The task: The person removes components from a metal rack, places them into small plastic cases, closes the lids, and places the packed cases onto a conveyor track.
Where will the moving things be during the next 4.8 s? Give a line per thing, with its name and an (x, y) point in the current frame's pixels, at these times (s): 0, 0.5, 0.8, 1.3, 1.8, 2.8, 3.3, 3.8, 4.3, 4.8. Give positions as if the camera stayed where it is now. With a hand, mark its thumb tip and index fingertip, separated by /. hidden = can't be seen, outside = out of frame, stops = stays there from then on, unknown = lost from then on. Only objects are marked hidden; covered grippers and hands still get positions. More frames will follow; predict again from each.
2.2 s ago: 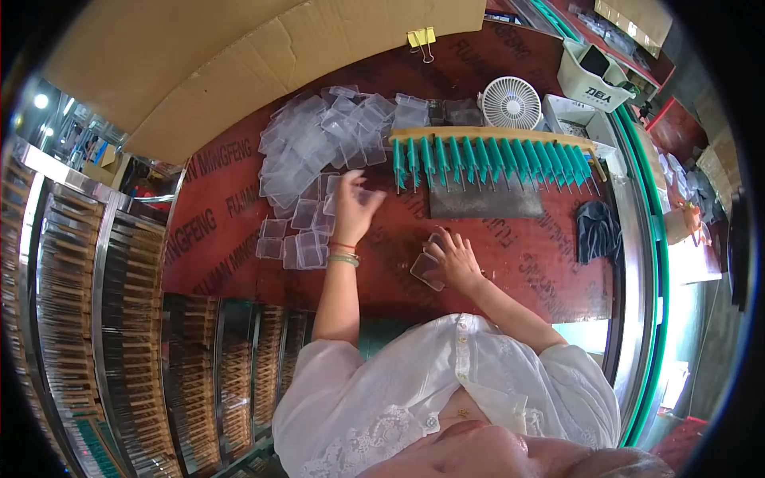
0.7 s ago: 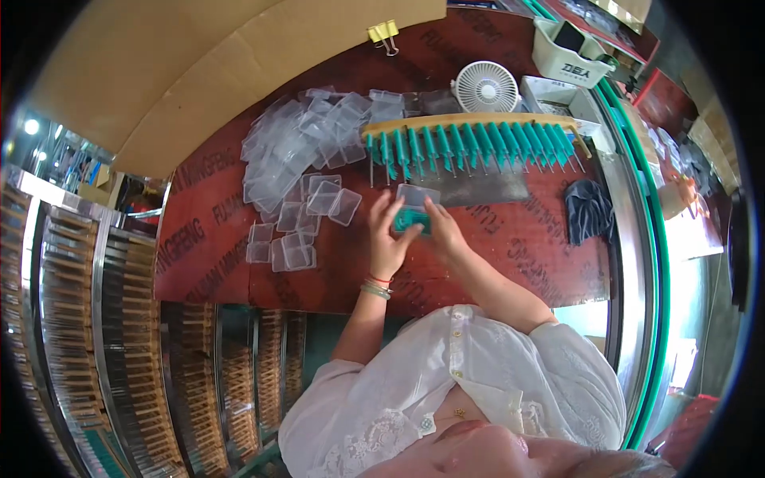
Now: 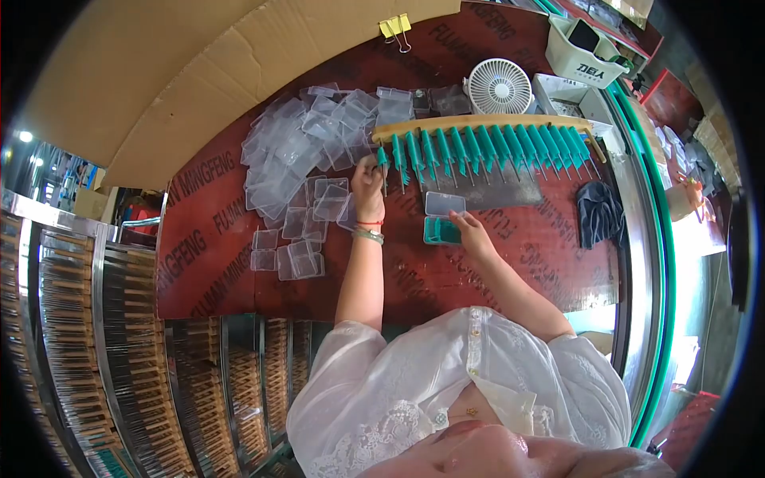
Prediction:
clear plastic case: (443, 219) (445, 224) (447, 234) (492, 235) (671, 281) hidden hidden hidden hidden hidden
clear plastic case: (339, 207) (339, 207) (339, 207) (339, 207) (400, 228) (437, 213) (424, 215) (457, 221) (455, 224) (445, 237)
bunch of teal components: (381, 158) (448, 239) (450, 234) (494, 237) hidden hidden hidden hidden hidden hidden
bunch of teal components: (400, 164) (400, 164) (400, 164) (400, 164) (400, 164) (406, 180) (416, 210) (454, 234) (456, 237) hidden
bunch of teal components: hidden hidden hidden hidden (397, 143) (397, 143) (397, 143) (397, 143) (427, 224) (448, 237)
left hand: (384, 168)/(379, 158) (453, 249)/(451, 222) (433, 220)/(428, 201) (455, 238)/(436, 213) (433, 253)/(423, 254) (412, 183)/(401, 167) (420, 208)/(410, 195) (411, 183)/(399, 165) (437, 231)/(425, 217) (429, 219)/(433, 206)
right hand: (451, 211)/(445, 213) (457, 210)/(447, 212) (443, 244)/(451, 224) (503, 239)/(507, 231) (665, 277)/(675, 281) (442, 217)/(450, 215) (444, 204)/(428, 213) (468, 216)/(459, 220) (470, 209)/(460, 217) (444, 250)/(452, 226)

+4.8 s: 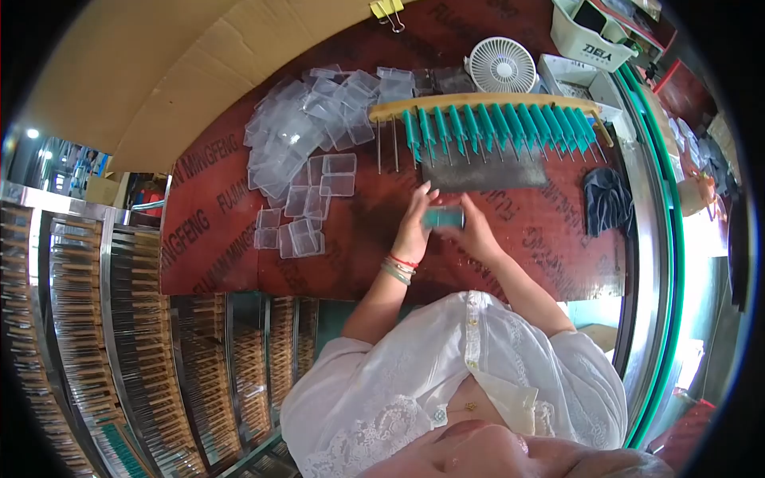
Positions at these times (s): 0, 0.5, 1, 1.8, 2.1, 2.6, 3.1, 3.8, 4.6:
clear plastic case: (443, 216) (462, 214) (674, 297) hidden hidden hidden hidden hidden hidden
clear plastic case: (338, 174) (338, 174) (438, 215) (461, 228) (447, 193) (445, 197) (477, 203) (493, 216) (498, 225)
bunch of teal components: (443, 216) (461, 214) hidden hidden hidden hidden hidden hidden hidden
bunch of teal components: (414, 141) (414, 141) (414, 141) (416, 153) (424, 178) (429, 198) (470, 216) hidden hidden
bunch of teal components: hidden hidden hidden (410, 118) (410, 118) (410, 118) (410, 118) (499, 231) (500, 226)
left hand: (424, 197)/(431, 184) (435, 201)/(422, 181) (447, 254)/(448, 243) (426, 156)/(419, 139) (430, 179)/(418, 159) (443, 203)/(418, 173) (419, 133)/(413, 118) (491, 237)/(498, 221) (506, 226)/(501, 216)
right hand: (440, 229)/(449, 205) (472, 216)/(478, 203) (663, 293)/(674, 297) (464, 232)/(468, 200) (445, 187)/(460, 179) (458, 190)/(447, 194) (484, 200)/(480, 200) (498, 203)/(489, 209) (500, 235)/(506, 222)

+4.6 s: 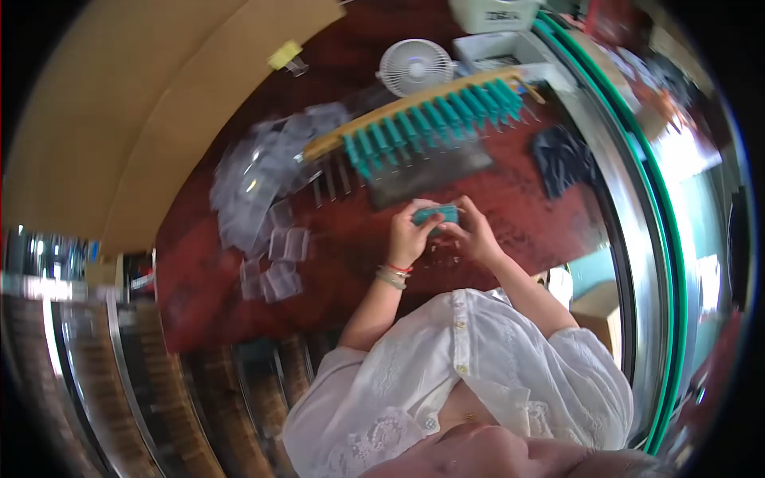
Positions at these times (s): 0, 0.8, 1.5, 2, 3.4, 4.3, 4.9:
clear plastic case: (435, 215) (446, 225) (661, 212) hidden hidden hidden hidden
clear plastic case: (288, 244) (288, 244) (355, 237) (429, 228) (400, 193) (397, 199) (391, 190)
bunch of teal components: (435, 215) (450, 224) hidden hidden hidden hidden hidden
bunch of teal components: (359, 161) (359, 161) (359, 161) (359, 161) (358, 170) (389, 210) (395, 206)
left hand: (443, 213)/(437, 207) (446, 216)/(444, 216) (388, 246)/(380, 246) (373, 172)/(346, 159) (365, 175)/(353, 160) (393, 210)/(365, 190) (352, 158)/(347, 146)
right hand: (443, 224)/(447, 211) (448, 228)/(452, 213) (655, 201)/(672, 206) (442, 215)/(457, 184) (403, 189)/(402, 190) (404, 190)/(403, 197) (396, 181)/(395, 185)

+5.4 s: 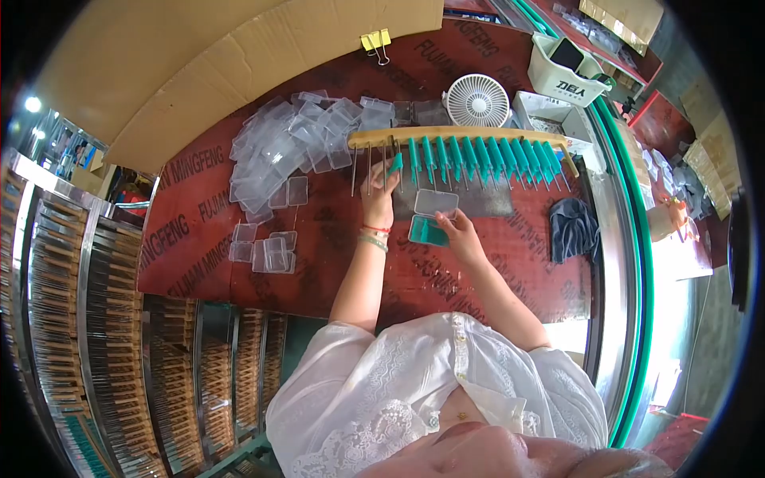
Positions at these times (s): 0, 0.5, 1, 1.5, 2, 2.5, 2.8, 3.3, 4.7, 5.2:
clear plastic case: (433, 219) (429, 231) (417, 238) (651, 309) hidden hidden hidden hidden hidden hidden
clear plastic case: (273, 256) (273, 256) (273, 256) (315, 250) (502, 253) (464, 233) (445, 217) (456, 225) (446, 239) (445, 244)
bunch of teal components: (396, 164) (423, 242) (417, 238) hidden hidden hidden hidden hidden hidden hidden
bunch of teal components: (415, 163) (415, 163) (415, 163) (415, 163) (415, 163) (427, 205) (440, 226) (451, 237) hidden hidden
bunch of teal components: hidden hidden hidden hidden (414, 145) (414, 145) (414, 145) (415, 148) (445, 238) (445, 244)
left hand: (399, 173)/(395, 160) (434, 250)/(432, 218) (425, 237)/(420, 231) (336, 255)/(327, 251) (426, 177)/(410, 156) (430, 205)/(423, 189) (447, 234)/(435, 205) (416, 158)/(415, 148) (457, 243)/(448, 226) (448, 248)/(445, 236)
right hand: (438, 214)/(435, 217) (441, 220)/(434, 213) (425, 242)/(430, 233) (646, 309)/(656, 310) (492, 258)/(522, 235) (460, 230)/(480, 213) (455, 209)/(455, 205) (464, 218)/(458, 218) (456, 248)/(462, 224) (450, 256)/(460, 234)

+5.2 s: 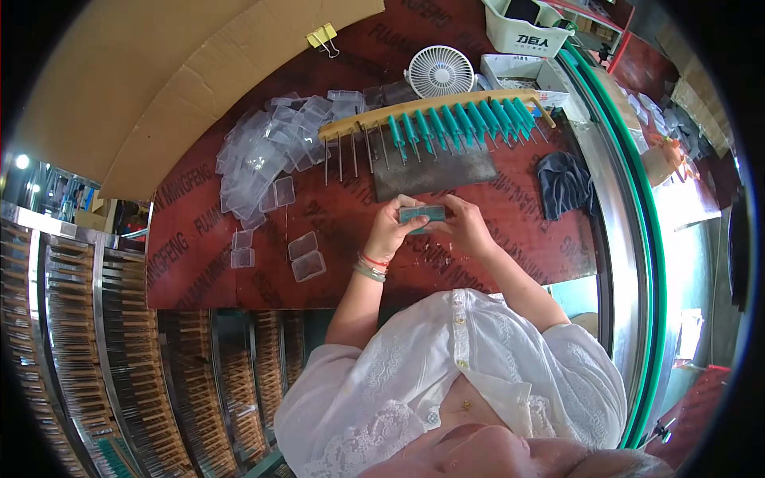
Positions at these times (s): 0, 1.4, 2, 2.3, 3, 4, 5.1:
clear plastic case: (306, 257) (456, 211) (439, 197) (436, 188) (450, 194) (421, 204) (656, 239)
clear plastic case: (276, 194) (276, 194) (276, 194) (276, 194) (276, 194) (276, 194) (428, 207)
bunch of teal components: (398, 139) (402, 146) (415, 190) (430, 195) (450, 210) hidden hidden
bunch of teal components: hidden (392, 122) (392, 122) (392, 122) (408, 175) (425, 207) hidden
left hand: (426, 218)/(421, 207) (408, 153)/(392, 135) (418, 185)/(407, 171) (427, 191)/(413, 169) (417, 184)/(409, 179) (425, 205)/(417, 193) (422, 148)/(408, 131)
right hand: (430, 226)/(437, 203) (459, 226)/(478, 189) (446, 200)/(450, 178) (441, 184)/(449, 166) (463, 185)/(455, 194) (437, 213)/(442, 204) (439, 215)/(453, 178)

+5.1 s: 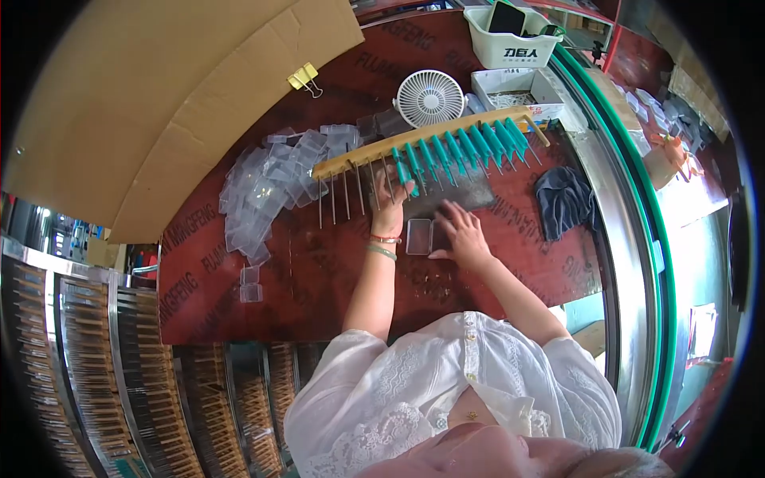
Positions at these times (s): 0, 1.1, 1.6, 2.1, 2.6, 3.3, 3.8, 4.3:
clear plastic case: (428, 237) (456, 222) (451, 226) (429, 231) (641, 242) hidden hidden hidden
clear plastic case: hidden hidden hidden hidden hidden (317, 204) (316, 243) (400, 276)
clear plastic case: hidden hidden hidden hidden hidden hidden (255, 231) (291, 275)
bunch of teal components: (406, 178) (454, 235) hidden hidden hidden hidden hidden hidden
bunch of teal components: (396, 155) (396, 155) (448, 239) (427, 231) (635, 242) hidden hidden hidden
left hand: (413, 184)/(398, 167) (396, 163)/(393, 154) (454, 248)/(454, 230) (431, 230)/(427, 220) (333, 201)/(321, 197) (347, 208)/(336, 208) (277, 224)/(266, 219) (322, 259)/(318, 255)
right hand: (435, 248)/(447, 210) (464, 215)/(457, 212) (460, 214)/(455, 213) (432, 240)/(442, 228) (628, 245)/(644, 240) (537, 263)/(536, 248) (331, 273)/(313, 241) (418, 289)/(399, 276)

